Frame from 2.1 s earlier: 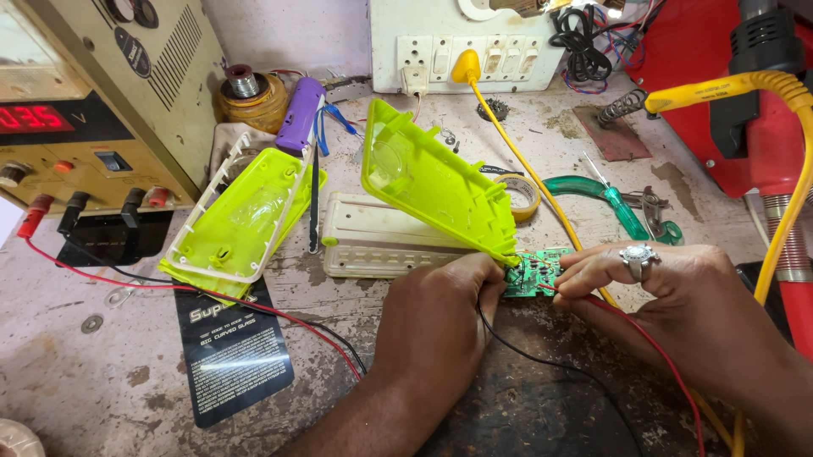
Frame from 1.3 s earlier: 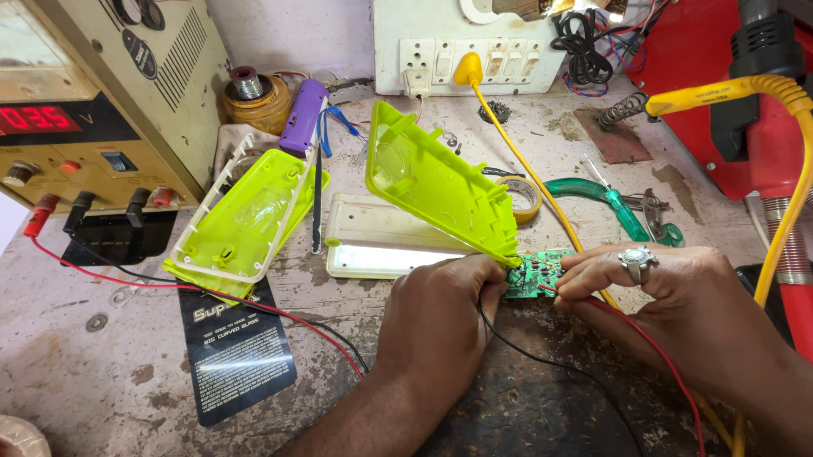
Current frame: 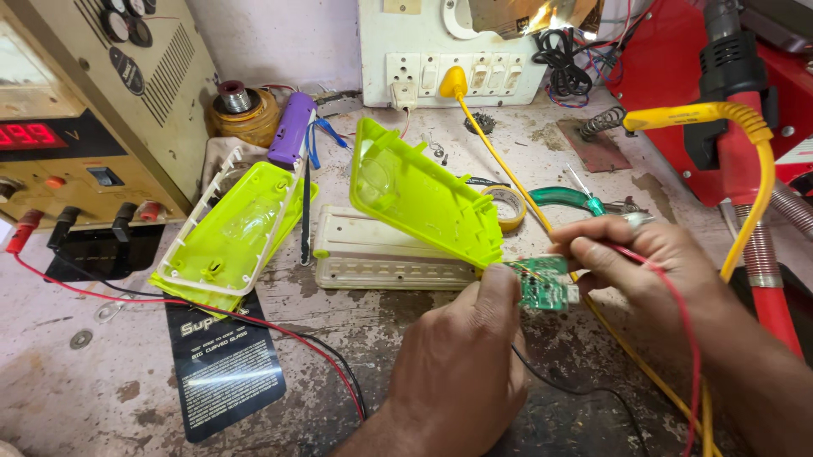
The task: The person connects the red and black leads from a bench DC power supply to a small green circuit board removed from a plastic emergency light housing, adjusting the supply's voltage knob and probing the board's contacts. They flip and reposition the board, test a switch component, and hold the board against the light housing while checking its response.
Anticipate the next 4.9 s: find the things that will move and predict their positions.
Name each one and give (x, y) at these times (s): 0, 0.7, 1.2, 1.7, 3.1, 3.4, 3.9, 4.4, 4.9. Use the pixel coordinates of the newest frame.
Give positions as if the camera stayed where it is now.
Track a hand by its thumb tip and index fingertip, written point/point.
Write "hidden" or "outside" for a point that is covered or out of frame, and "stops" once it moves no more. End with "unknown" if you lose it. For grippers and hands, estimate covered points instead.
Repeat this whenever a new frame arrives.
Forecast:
small green circuit board: (542, 283) (521, 288) (521, 287) (520, 288) (522, 285) (531, 276) (527, 280) (529, 279) (534, 296)
red power supply lead: (686, 317) (674, 332) (670, 343) (664, 350) (668, 347) (680, 336) (677, 357) (607, 373) (658, 351)
black power supply lead: (572, 392) (554, 403) (550, 408) (551, 408) (552, 408) (552, 402) (536, 387) (536, 371) (541, 382)
left hand: (513, 318)/(508, 298) (531, 335)/(513, 303) (530, 332)/(514, 305) (535, 333)/(515, 304) (534, 331)/(516, 302) (523, 314)/(519, 296) (493, 303)/(491, 297) (485, 292)/(488, 286) (502, 288)/(504, 282)
right hand: (577, 250)/(555, 245) (558, 323)/(533, 287) (552, 314)/(532, 287) (548, 316)/(529, 290) (553, 311)/(583, 302) (573, 286)/(586, 287) (582, 273)/(576, 243) (535, 327)/(545, 241) (550, 327)/(532, 273)

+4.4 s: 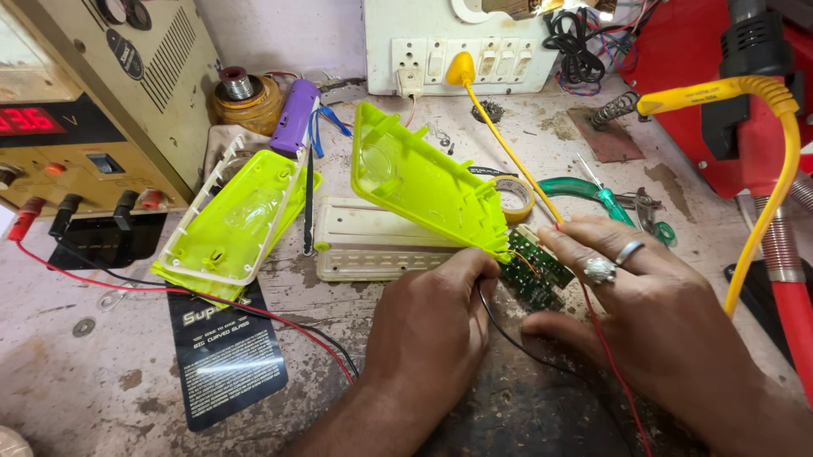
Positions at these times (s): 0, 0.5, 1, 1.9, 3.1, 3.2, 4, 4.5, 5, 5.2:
small green circuit board: (535, 269) (540, 288) (540, 286) (538, 282) (539, 287) (537, 287) (539, 286) stops
red power supply lead: (612, 364) (666, 343) (732, 338) (678, 336) (712, 326) (711, 326) (707, 332) (678, 350) (666, 355) (664, 350)
black power supply lead: (540, 362) (545, 372) (538, 381) (539, 381) (533, 379) (532, 380) (529, 378) (538, 403) (535, 404) (528, 397)
left hand: (489, 282)/(493, 276) (506, 278)/(509, 271) (507, 297)/(512, 287) (503, 288)/(505, 285) (489, 289)/(497, 276) (491, 292)/(499, 279) (503, 290)/(493, 282) (536, 305)/(529, 290) (542, 297)/(542, 282) (499, 262)/(511, 258)
right hand: (540, 318)/(551, 230) (555, 318)/(538, 263) (611, 291)/(577, 269) (572, 299)/(567, 279) (595, 279)/(594, 266) (595, 278)/(589, 262) (594, 288)/(581, 272) (557, 319)/(555, 290) (561, 301)/(563, 274) (566, 293)/(569, 273)

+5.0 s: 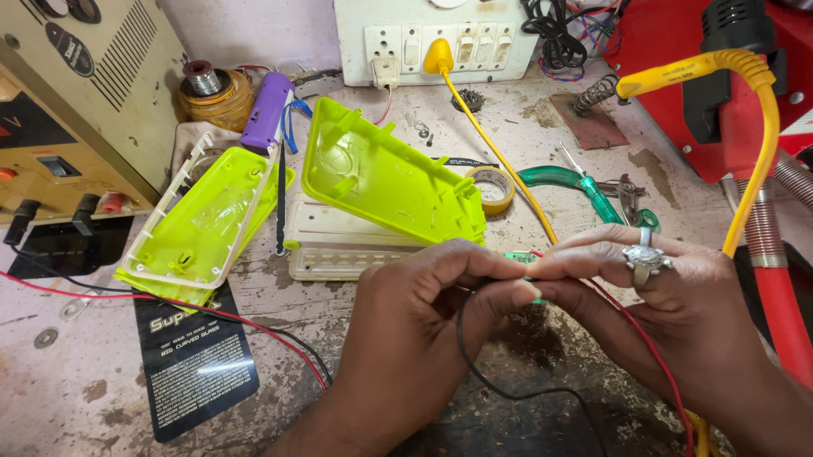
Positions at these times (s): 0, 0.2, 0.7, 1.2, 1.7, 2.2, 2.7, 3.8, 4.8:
small green circuit board: (521, 260) (521, 260) (521, 260) (521, 260) (521, 260) (521, 260) (492, 277) stops
red power supply lead: (648, 343) (646, 337) (636, 358) (639, 353) (639, 355) (687, 324) (626, 349) (627, 338) (625, 340)
black power supply lead: (516, 397) (510, 390) (534, 375) (562, 379) (548, 362) (513, 358) (516, 358) (526, 361) (535, 365)
left hand: (520, 287)/(521, 272) (476, 253)/(489, 248) (501, 304)/(499, 298) (505, 305)/(500, 300) (518, 317)/(505, 312) (461, 288)/(445, 292) (462, 288)/(447, 290) (464, 281)/(456, 286) (472, 285)/(461, 286)
right hand: (543, 291)/(544, 262) (547, 282)/(549, 262) (530, 309)/(536, 287) (534, 303)/(540, 286) (545, 296)/(558, 292) (571, 274)/(545, 248) (542, 308)/(537, 286) (544, 302)/(536, 278) (543, 300)/(533, 278)

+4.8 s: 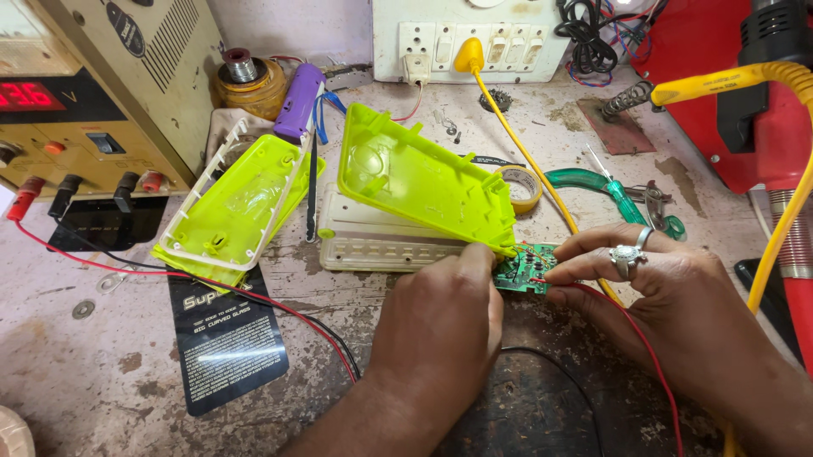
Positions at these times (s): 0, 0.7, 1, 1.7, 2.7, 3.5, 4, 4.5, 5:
black power supply lead: (554, 363) (565, 365) (566, 365) (564, 363) (570, 367) stops
left hand: (494, 282)/(483, 283) (472, 298)/(479, 267) (475, 294)/(479, 265) (478, 283)/(479, 270) (488, 282)/(490, 271) stops

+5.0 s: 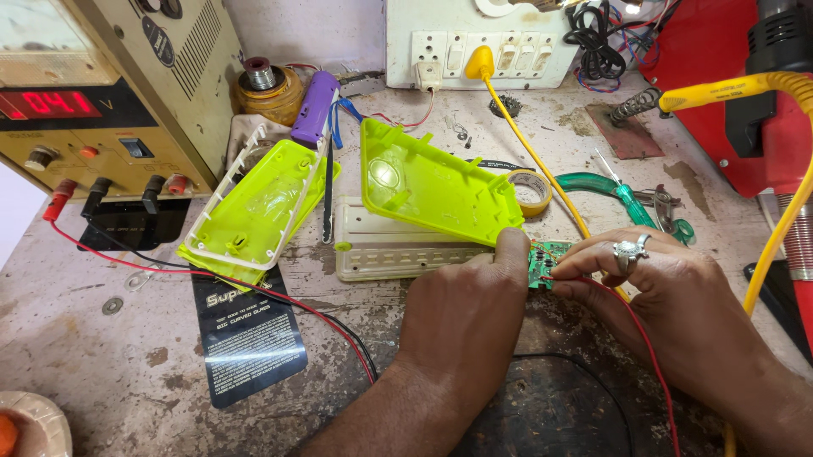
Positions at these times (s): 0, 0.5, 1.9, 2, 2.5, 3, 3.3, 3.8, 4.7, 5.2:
red power supply lead: (647, 340) (654, 346) (649, 352) (649, 352) (648, 353) (663, 352) (664, 332) (712, 322) (705, 317) (703, 324)
black power supply lead: (583, 366) (584, 366) (584, 366) (580, 366) (580, 367) (580, 365) (580, 370) (584, 376) (592, 379) (595, 382)
left hand: (500, 282)/(503, 268) (499, 286)/(502, 268) (500, 282)/(503, 267) (500, 283)/(503, 269) (500, 282)/(503, 268) (499, 280)/(504, 266) (495, 291)/(510, 268) (591, 321)/(514, 275) (580, 325)/(522, 281) (577, 326)/(524, 282)
right hand: (566, 289)/(565, 274) (574, 298)/(568, 281) (573, 306)/(564, 281) (572, 305)/(564, 280) (568, 308)/(562, 282) (581, 278)/(574, 256) (598, 234)/(584, 215) (594, 237)/(562, 243) (587, 246)/(564, 238) (581, 248)/(563, 243)

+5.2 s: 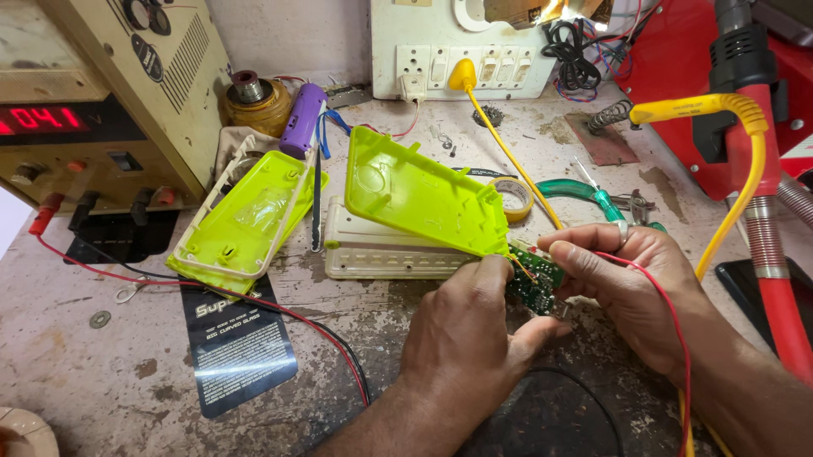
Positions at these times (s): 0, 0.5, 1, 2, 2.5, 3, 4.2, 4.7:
small green circuit board: (533, 279) (541, 268) (528, 271) (518, 275) (518, 271) stops
red power supply lead: (677, 322) (685, 315) (673, 354) (642, 347) (635, 345) stops
black power supply lead: (577, 381) (571, 385) (555, 386) (542, 374) (552, 379) (551, 378) (554, 373) (555, 372)
left hand: (559, 327)/(508, 286) (557, 333)/(502, 280) (493, 296)/(495, 275) (457, 301)/(464, 286) (484, 289)/(464, 294) (471, 293)/(465, 289) (469, 294)/(470, 291) (478, 284)/(470, 288)
right hand: (562, 252)/(545, 247) (579, 229)/(559, 233) (568, 278)/(547, 252) (559, 300)/(541, 279) (559, 301)/(538, 279) (560, 302)/(537, 282) (554, 293)/(540, 276) (551, 291)/(536, 273)

